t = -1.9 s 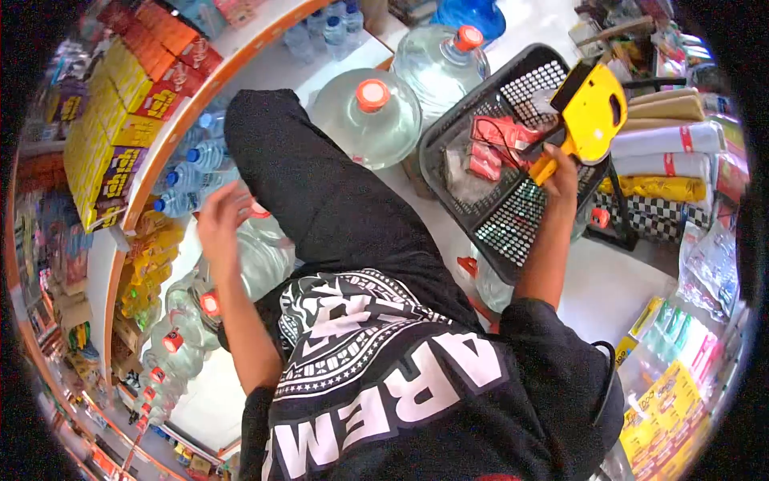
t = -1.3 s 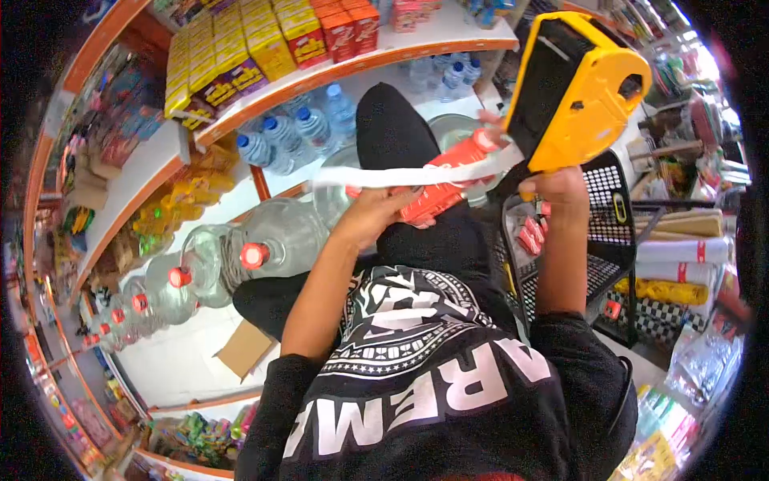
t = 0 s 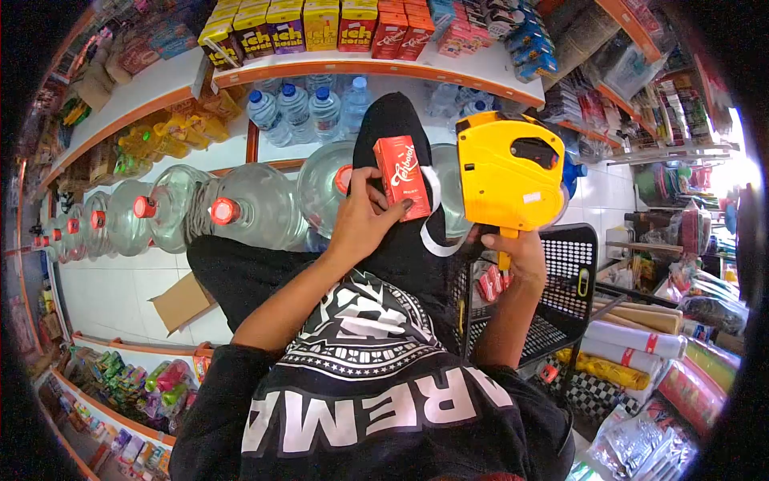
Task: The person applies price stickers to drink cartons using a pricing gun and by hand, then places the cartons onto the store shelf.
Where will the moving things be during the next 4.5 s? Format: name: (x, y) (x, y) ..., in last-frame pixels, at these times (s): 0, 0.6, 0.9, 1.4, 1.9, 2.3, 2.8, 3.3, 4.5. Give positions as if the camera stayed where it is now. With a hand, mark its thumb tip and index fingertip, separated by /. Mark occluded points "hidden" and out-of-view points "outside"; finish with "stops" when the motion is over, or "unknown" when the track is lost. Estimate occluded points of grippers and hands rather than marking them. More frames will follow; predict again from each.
yellow pricing gun: (509, 176) (651, 239) (559, 182) (488, 172) (488, 179) (490, 178) (508, 178) (525, 179) (530, 187)
small white price sticker: hidden hidden hidden hidden hidden (413, 154) (402, 147) (401, 141) hidden
left hand: (405, 206)/(377, 177) (392, 196)/(377, 174) (370, 179)/(365, 164) (396, 159)/(403, 152) (405, 146)/(410, 162) (403, 152)/(408, 160) (397, 150)/(396, 154) (401, 133)/(401, 126) (395, 135)/(396, 131)
right hand: (485, 241)/(487, 210) (593, 272)/(602, 245) (524, 247)/(527, 212) (472, 242)/(468, 207) stops

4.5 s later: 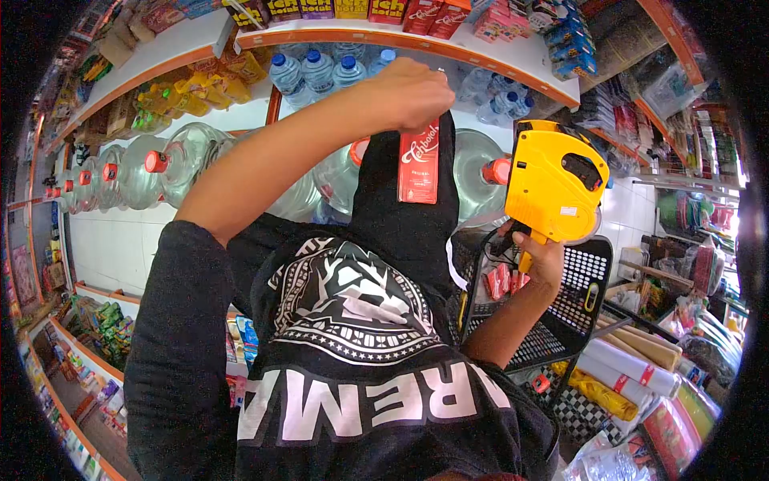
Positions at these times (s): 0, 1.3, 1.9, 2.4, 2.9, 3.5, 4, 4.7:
yellow pricing gun: (554, 186) (556, 185) (545, 169) (558, 68) (544, 66) (548, 71) (544, 68) (544, 66)
red tea carton: (419, 162) (418, 160) (402, 164) (370, 24) outside stops
left hand: (415, 109)/(417, 105) (417, 130)/(424, 124) (379, 140)/(385, 140) (339, 5)/outside outside outside outside outside
right hand: (514, 237)/(523, 206) (516, 237)/(519, 214) (509, 223)/(513, 200) (509, 74)/(508, 65) (499, 64)/(503, 59) (511, 66)/(510, 60) (503, 64)/(507, 60) (504, 63)/(505, 59)

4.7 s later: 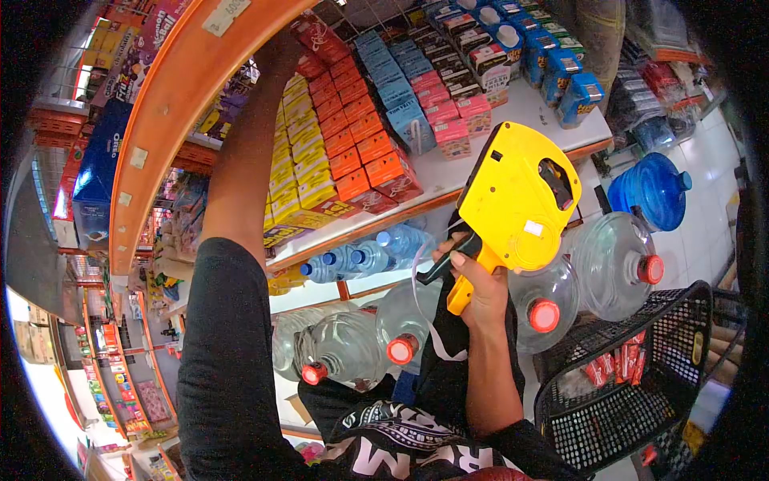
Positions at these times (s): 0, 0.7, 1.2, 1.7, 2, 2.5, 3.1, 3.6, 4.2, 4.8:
yellow pricing gun: (518, 200) (515, 200) (513, 205) (544, 258) (564, 326) (541, 417) (633, 409) (633, 368) (649, 362) (648, 360)
left hand: (298, 26)/(294, 14) (295, 31)/(288, 19) (304, 126)/(290, 98) (265, 380)/(252, 369) (291, 410)/(283, 402) (297, 404)/(297, 397) (325, 384)/(327, 372) (343, 371)/(347, 360) (354, 367)/(357, 356) (361, 373)/(366, 362)
right hand: (455, 258)/(463, 235) (451, 259)/(458, 236) (448, 263)/(456, 239) (473, 291)/(475, 275) (489, 353)/(489, 334) (481, 449)/(491, 416) (612, 418)/(620, 409) (610, 370)/(618, 366) (626, 369)/(634, 365) (623, 365)/(627, 361)

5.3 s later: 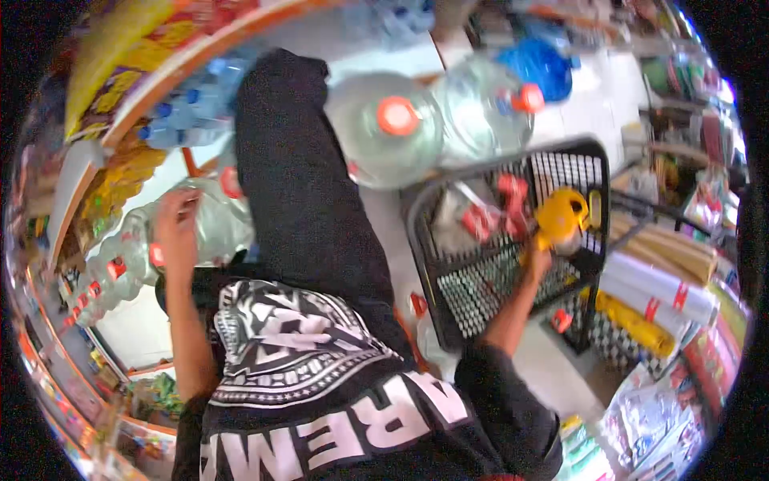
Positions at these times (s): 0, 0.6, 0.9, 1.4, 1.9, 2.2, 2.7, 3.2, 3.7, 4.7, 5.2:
yellow pricing gun: (560, 218) (438, 237) (236, 277) (347, 183) (399, 134) (723, 167) (222, 146) (220, 166) (232, 157) (258, 137) (156, 158)
red tea carton: hidden (356, 258) (288, 262) (202, 208) (224, 184) (234, 195) (229, 201) stops
small white price sticker: hidden hidden hidden hidden hidden hidden hidden hidden hidden (164, 257) (207, 290)
left hand: (193, 207)/(195, 192) (281, 289)/(277, 235) (260, 302)/(255, 260) (176, 266)/(172, 216) (241, 242)/(191, 203) (249, 256)/(193, 206) (210, 253)/(171, 213) (135, 241)/(122, 226) (131, 239)/(120, 235) (158, 247)/(128, 231) (208, 278)/(145, 233)
right hand: (535, 232)/(536, 237) (439, 339)/(444, 306) (314, 370)/(272, 312) (383, 343)/(374, 267) (398, 322)/(410, 225) (473, 369)/(546, 229) (295, 303)/(272, 216) (301, 319)/(270, 244) unknown

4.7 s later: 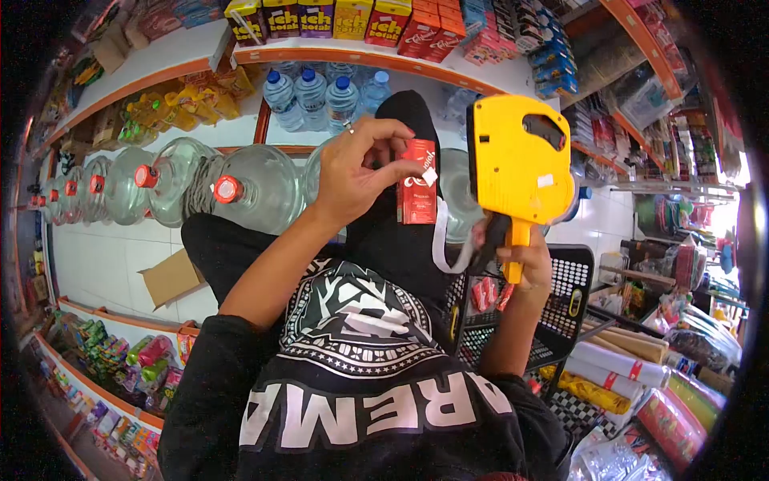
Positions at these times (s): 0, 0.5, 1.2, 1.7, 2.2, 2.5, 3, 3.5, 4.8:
yellow pricing gun: (519, 162) (493, 129) (493, 136) (503, 134) (523, 142) (510, 140) (510, 139) (512, 139) (543, 160)
small white price sticker: (429, 177) (436, 221) (432, 207) (428, 194) (424, 195) (427, 199) (434, 202) (436, 190) (421, 148)
left hand: (418, 167)/(404, 136) (432, 215)/(412, 149) (420, 196)/(399, 148) (415, 187)/(398, 155) (410, 190)/(395, 161) (412, 192)/(398, 161) (408, 183)/(401, 165) (419, 192)/(421, 187) (413, 144)/(405, 143)
right hand: (503, 256)/(489, 211) (459, 223)/(454, 177) (468, 254)/(455, 190) (471, 239)/(465, 178) (491, 230)/(484, 158) (476, 230)/(466, 168) (474, 228)/(467, 170) (475, 218)/(468, 165) (501, 224)/(506, 172)

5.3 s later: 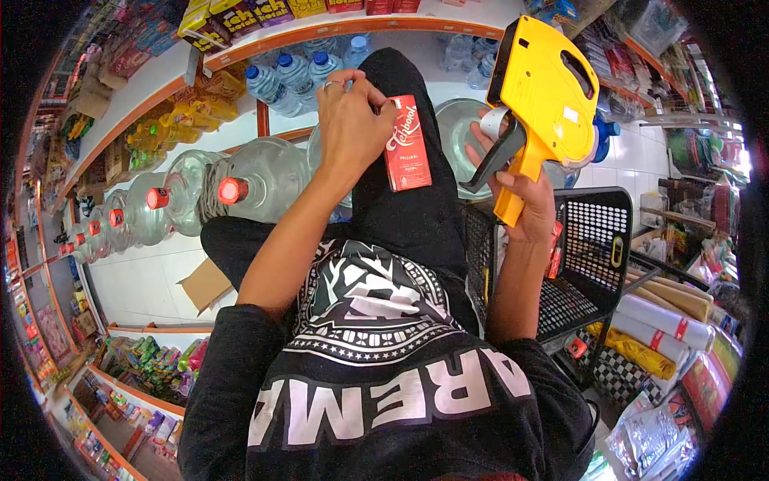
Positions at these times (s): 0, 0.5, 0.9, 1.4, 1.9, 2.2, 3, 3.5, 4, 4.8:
yellow pricing gun: (544, 96) (546, 97) (573, 108) (636, 185) (550, 55) (515, 40) (506, 36) stops
red tea carton: (406, 143) (399, 143) (401, 143) (404, 174) outside outside outside stops
left hand: (386, 104)/(378, 103) (385, 100)/(376, 100) (391, 100)/(384, 98) (390, 153)/(391, 134) outside outside outside outside outside outside
right hand: (504, 179)/(506, 116) (504, 181)/(506, 116) (520, 187)/(526, 139) (582, 211)/(594, 186) (499, 93)/(505, 68) (462, 71)/(467, 49) (456, 67)/(461, 45) stops

